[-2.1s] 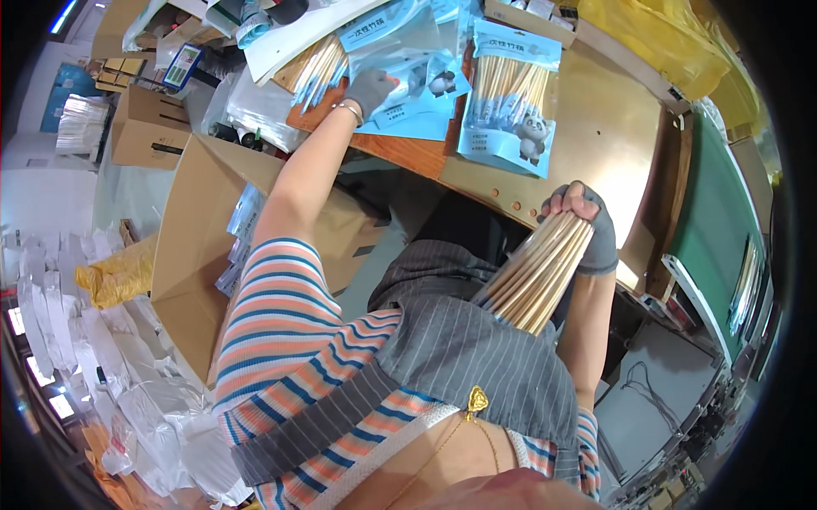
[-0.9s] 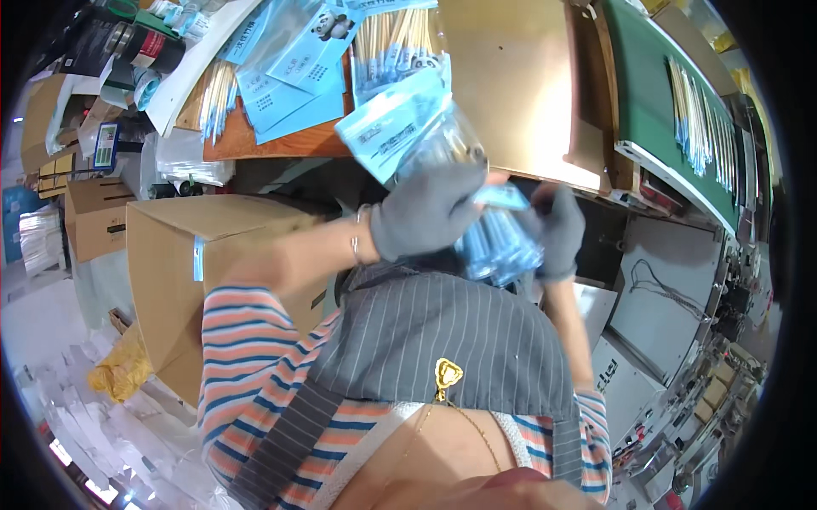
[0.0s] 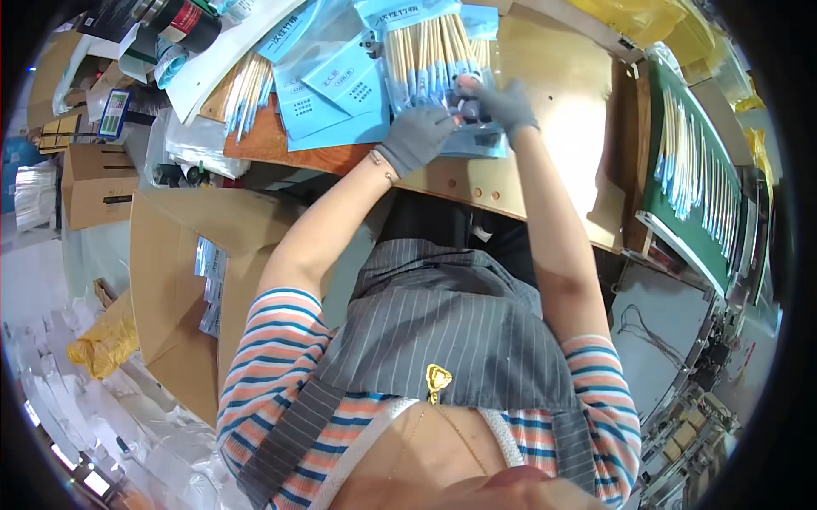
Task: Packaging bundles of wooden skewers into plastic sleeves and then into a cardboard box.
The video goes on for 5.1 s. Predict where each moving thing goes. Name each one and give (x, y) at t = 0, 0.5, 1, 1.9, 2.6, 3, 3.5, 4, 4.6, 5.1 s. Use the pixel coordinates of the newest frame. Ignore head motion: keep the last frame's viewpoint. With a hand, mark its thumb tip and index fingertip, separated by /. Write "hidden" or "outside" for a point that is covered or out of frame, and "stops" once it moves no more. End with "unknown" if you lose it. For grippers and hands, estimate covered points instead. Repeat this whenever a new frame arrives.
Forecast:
bundle of wrapped wooden skewers: (428, 57) (480, 168) (187, 234) hidden hidden hidden hidden hidden hidden hidden
blue panda plastic sleeve: (425, 57) (474, 178) (253, 291) hidden hidden hidden hidden hidden hidden hidden
blue panda pack of skewers: (483, 64) (533, 133) (368, 323) hidden hidden hidden hidden hidden hidden hidden
bundle of wrapped wooden skewers: hidden (594, 127) (594, 127) (594, 127) (582, 104) (541, 102) stops
left hand: (449, 135)/(456, 126) (474, 164)/(481, 165) (171, 288)/(191, 249) (198, 178)/(202, 151) (509, 93)/(501, 73) (518, 65)/(508, 56) outside (424, 490)/(426, 472) (484, 418)/(471, 399) (494, 93)/(482, 74)
right hand: (468, 89)/(512, 84) (515, 208)/(497, 196) (402, 316)/(379, 162) (483, 164)/(507, 139) (571, 112)/(601, 117) (550, 170)/(578, 160) (548, 184)/(577, 173) (550, 184)/(577, 173) (546, 188)/(573, 178) (543, 184)/(567, 175)

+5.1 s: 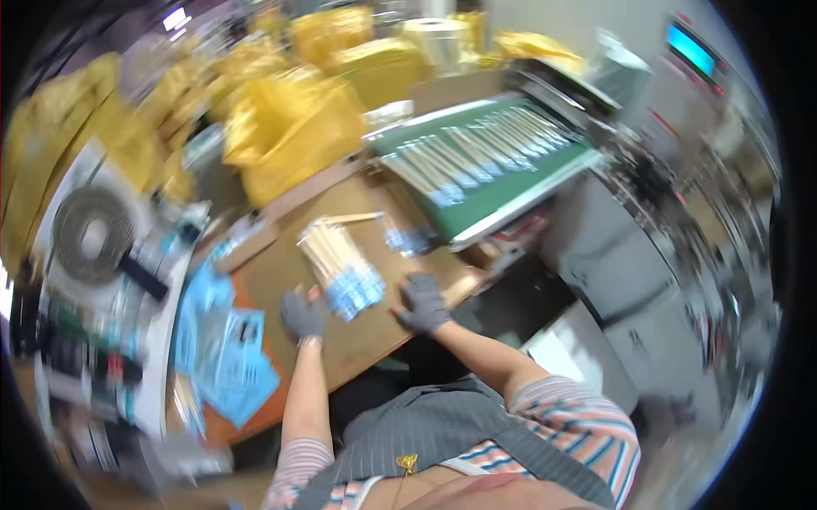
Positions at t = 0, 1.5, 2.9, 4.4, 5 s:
bundle of wrapped wooden skewers: (340, 266) (340, 266) (340, 266) (375, 372) (380, 377)
left hand: (314, 292)/(299, 288) (318, 290)/(307, 284) (335, 284)/(315, 271) (345, 349)/(366, 328) (268, 365)/(257, 359)
right hand: (394, 309)/(404, 284) (608, 439)/(582, 485) (441, 172)/(454, 153) (328, 326)/(316, 324) (343, 323)/(347, 333)

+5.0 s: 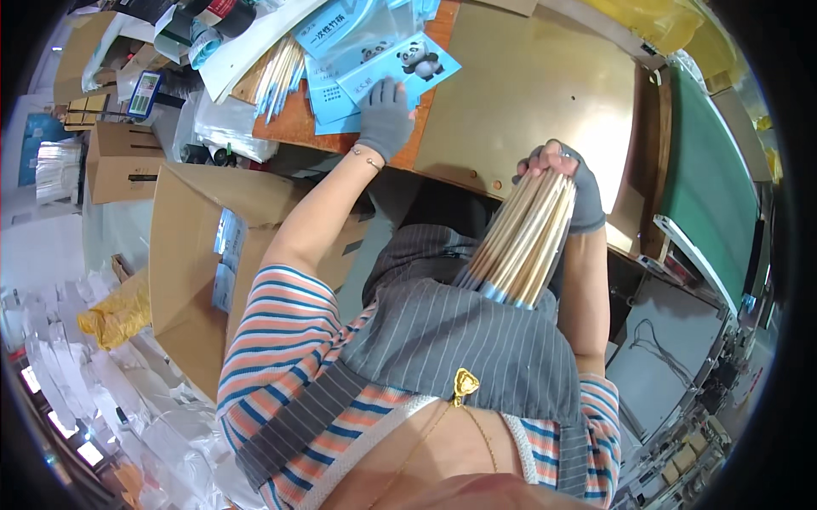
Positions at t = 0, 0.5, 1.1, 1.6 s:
bundle of wrapped wooden skewers: (523, 233) (526, 237) (518, 232) (503, 235)
blue panda plastic sleeve: (380, 54) (384, 59) (463, 108) (482, 92)
left hand: (409, 104)/(403, 89) (406, 110)/(399, 98) (480, 133)/(467, 139) (496, 184)/(505, 177)
right hand: (559, 159)/(547, 169) (560, 159)/(555, 169) (543, 151)/(514, 140) (533, 140)/(514, 138)

